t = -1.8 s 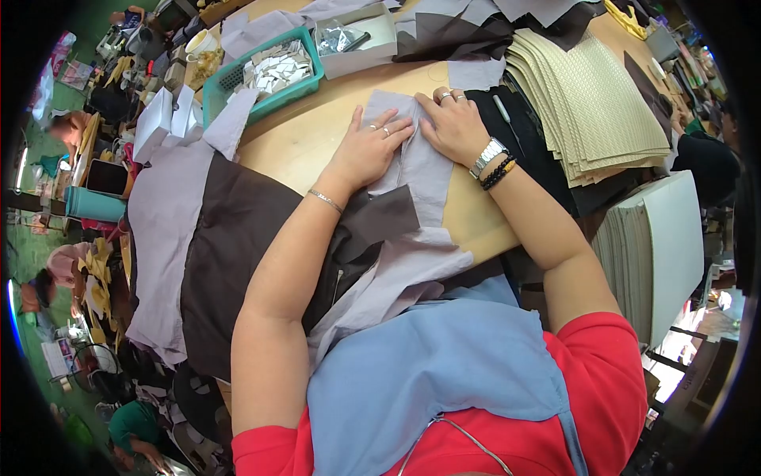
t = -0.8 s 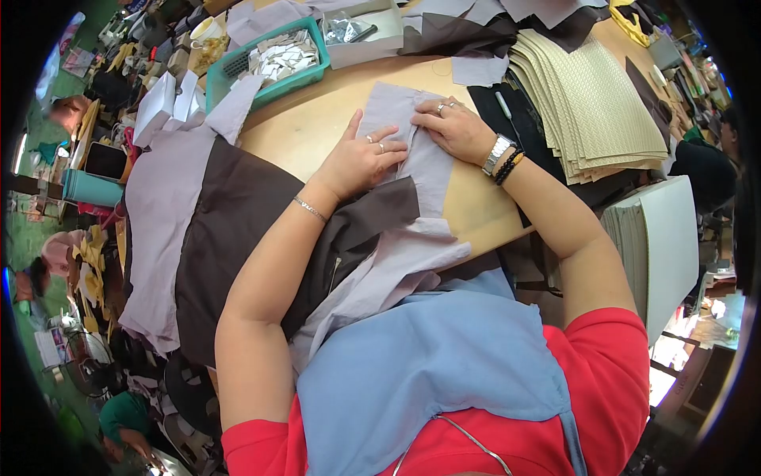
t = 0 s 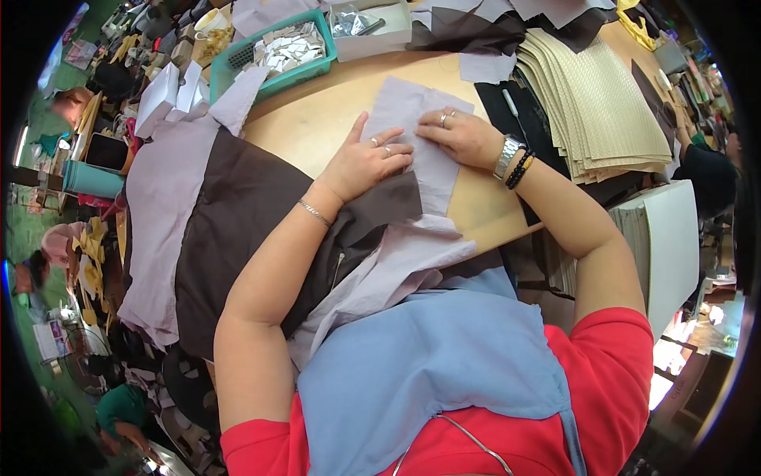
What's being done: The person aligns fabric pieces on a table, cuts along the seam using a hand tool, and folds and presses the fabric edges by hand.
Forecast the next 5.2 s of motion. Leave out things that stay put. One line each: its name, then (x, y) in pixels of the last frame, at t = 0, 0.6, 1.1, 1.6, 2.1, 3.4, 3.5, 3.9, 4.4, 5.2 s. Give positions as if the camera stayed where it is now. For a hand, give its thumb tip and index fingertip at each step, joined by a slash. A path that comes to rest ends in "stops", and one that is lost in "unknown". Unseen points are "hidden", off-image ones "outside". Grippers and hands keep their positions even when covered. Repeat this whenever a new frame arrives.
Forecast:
lilac and brown sewn fabric piece: (390, 219) (390, 221) (388, 226) (390, 234) (396, 241) (397, 239) (399, 236) (399, 231) (391, 239) (592, 65)
left hand: (396, 167)/(405, 161) (393, 167)/(406, 161) (382, 188)/(394, 184) (375, 208)/(386, 202) (375, 225)/(388, 213) (375, 232)/(385, 217) (375, 232)/(385, 216) (369, 227)/(386, 214) (340, 303)/(329, 283) (334, 229)/(330, 206)
right hand: (440, 140)/(421, 131) (431, 153)/(417, 143) (431, 160)/(413, 150) (435, 175)/(407, 165) (440, 200)/(402, 179) (432, 203)/(402, 184) (437, 182)/(414, 159) (458, 114)/(439, 96) (441, 216)/(441, 159) (685, 131)/(699, 115)

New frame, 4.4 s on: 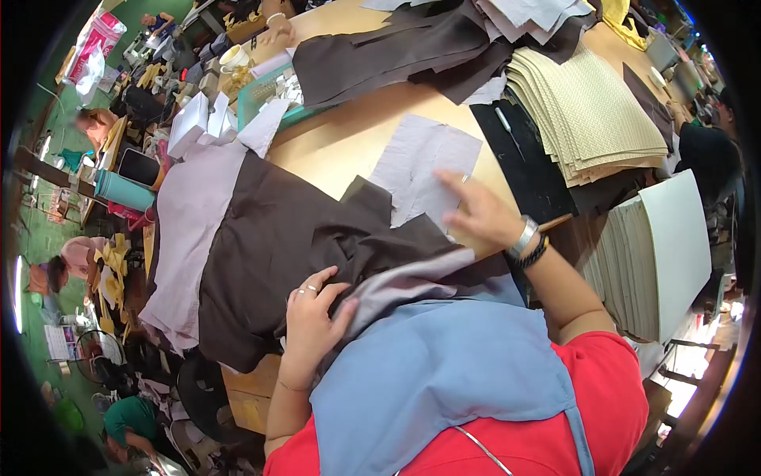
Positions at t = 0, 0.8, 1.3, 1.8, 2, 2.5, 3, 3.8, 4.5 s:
lilac and brown sewn fabric piece: (398, 244) (563, 69) (657, 140) stops
lilac and brown sewn fabric piece: (226, 238) (226, 238) (226, 238) (226, 238) (230, 236) (301, 250) (335, 238) (337, 227) (368, 228)
left hand: (352, 301)/(342, 282) (347, 232)/(343, 213) (367, 242)/(363, 223) (295, 220)/(279, 204) (307, 246)/(277, 217) (406, 270)/(410, 249) (278, 164)/(264, 158) (218, 198)/(224, 178) (314, 181)/(302, 161)
right hand: (441, 220)/(439, 172) (654, 105)/(665, 86) (689, 181)/(701, 198) (475, 201)/(469, 185) (438, 220)/(433, 201) (446, 214)/(440, 182) (438, 218)/(435, 202) (383, 170)/(348, 124) (463, 27)/(492, 29)

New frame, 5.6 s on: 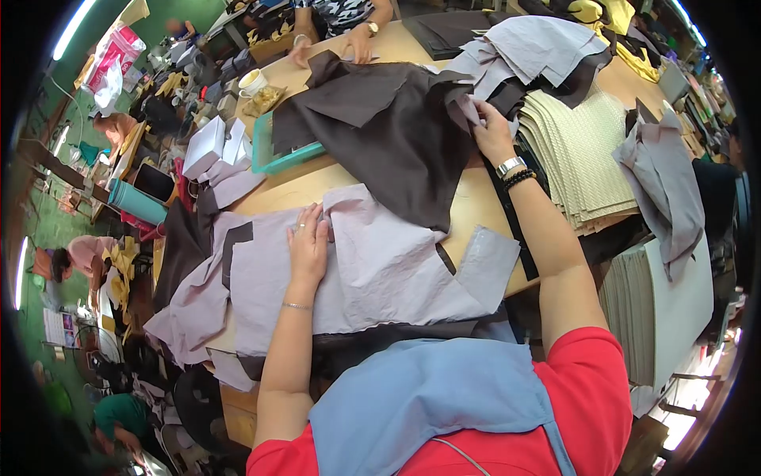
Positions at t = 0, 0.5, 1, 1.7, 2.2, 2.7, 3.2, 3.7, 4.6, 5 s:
lilac and brown sewn fabric piece: hidden (376, 271) (369, 274) (345, 297) (345, 297) (345, 297) (345, 297) (345, 297) (345, 297) (386, 263)
bundle of lilac and brown fabric pieces: (537, 54) (537, 54) (533, 57) (384, 145) (214, 195) (94, 320) (170, 262) (156, 280) (173, 234) (173, 234)
dark brown fabric piece with lilac trim: (380, 125) (394, 76) stops
gray-handled awl tool: (512, 168) (512, 168) (512, 168) (512, 168) (512, 168) (512, 168) (512, 168) (512, 168) (503, 202) (514, 205)
right hand: (464, 123)/(467, 101) (488, 71)/(539, 82) (511, 49)/(519, 59) (368, 271)/(356, 263) (438, 222)/(444, 172) unknown

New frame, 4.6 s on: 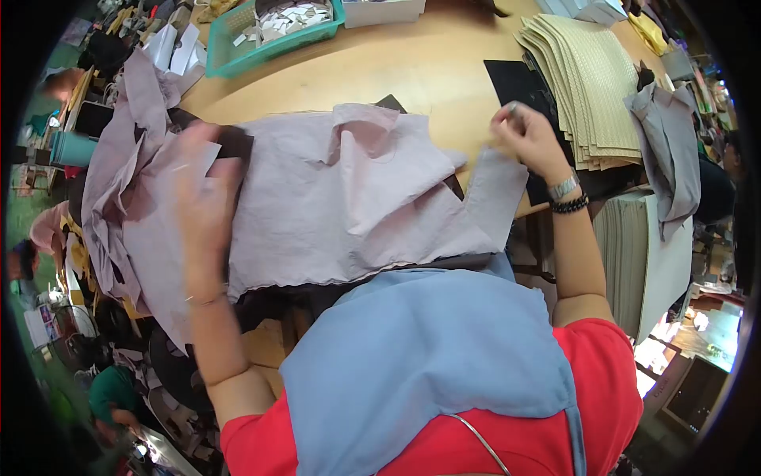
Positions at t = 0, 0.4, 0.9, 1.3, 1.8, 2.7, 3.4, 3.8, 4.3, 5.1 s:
lilac and brown sewn fabric piece: (363, 196) (380, 175) (360, 161) (357, 193) (292, 347) (278, 208) (264, 207) (262, 210) (330, 175) (317, 198)
gray-handled awl tool: (514, 117) (524, 123) (473, 119) (457, 150) (410, 242) (486, 76) (451, 98) (426, 114) (477, 114) (447, 137)
left hand: (234, 165)/(213, 127) (252, 78)/(256, 66) (155, 170)/(159, 144) (105, 307)/(121, 267) unknown
right hand: (496, 129)/(496, 126) (511, 125)/(519, 113) (462, 124)/(465, 114) (392, 87)/(387, 43) (375, 263)/(374, 255) (462, 84)/(467, 89) (435, 121)/(397, 98) (396, 124)/(392, 98) (474, 114)/(480, 74) (453, 140)/(445, 121)

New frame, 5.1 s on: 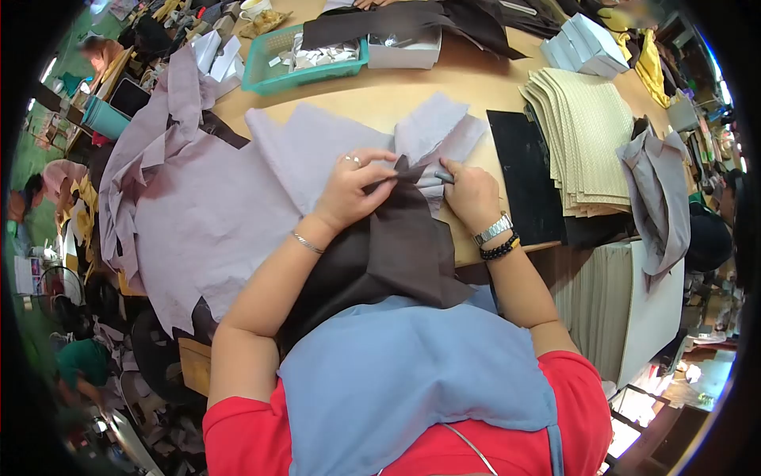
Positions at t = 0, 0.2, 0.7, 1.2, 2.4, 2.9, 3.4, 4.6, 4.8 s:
gray-handled awl tool: (444, 177) (445, 177) (456, 199) (467, 210) (479, 165) (479, 161) (475, 158) stops
left hand: (391, 181)/(390, 178) (394, 224)/(382, 217) (416, 195)/(400, 138) (422, 212)/(413, 163) unknown
right hand: (449, 180)/(444, 163) (448, 179)/(443, 160) (458, 202)/(454, 180) (455, 205)/(468, 189) (457, 169)/(459, 163) (457, 164)/(458, 159) (453, 163)/(455, 159) stops

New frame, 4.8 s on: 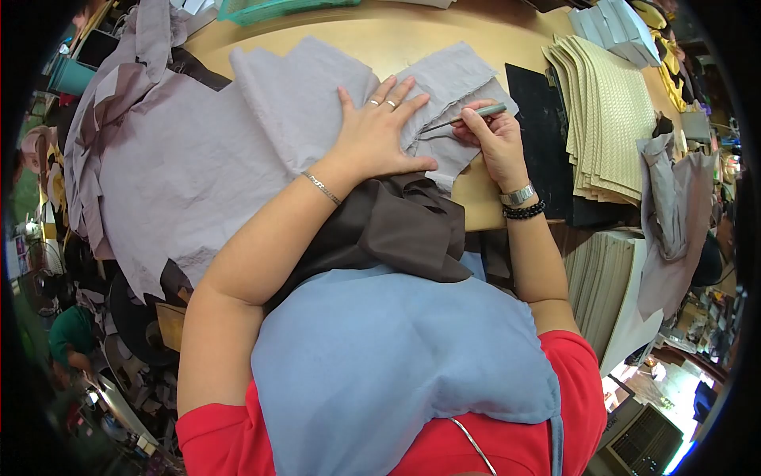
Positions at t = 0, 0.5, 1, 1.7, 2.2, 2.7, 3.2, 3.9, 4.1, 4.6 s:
lilac and brown sewn fabric piece: (301, 167) (299, 167) (299, 163) hidden hidden (297, 166) (298, 162) (286, 146) (286, 143) (273, 138)
gray-handled awl tool: (487, 111) (474, 115) (466, 117) (490, 132) (503, 115) (536, 97) (536, 96) (530, 78) (537, 87) (537, 87)
right hand: (466, 112)/(465, 108) (451, 120)/(448, 116) (447, 123)/(440, 122) (463, 131)/(466, 122) (481, 113)/(485, 106) (518, 91)/(519, 88) (516, 92)/(518, 86) (519, 87)/(528, 77) (462, 86)/(469, 71) (452, 92)/(450, 73)

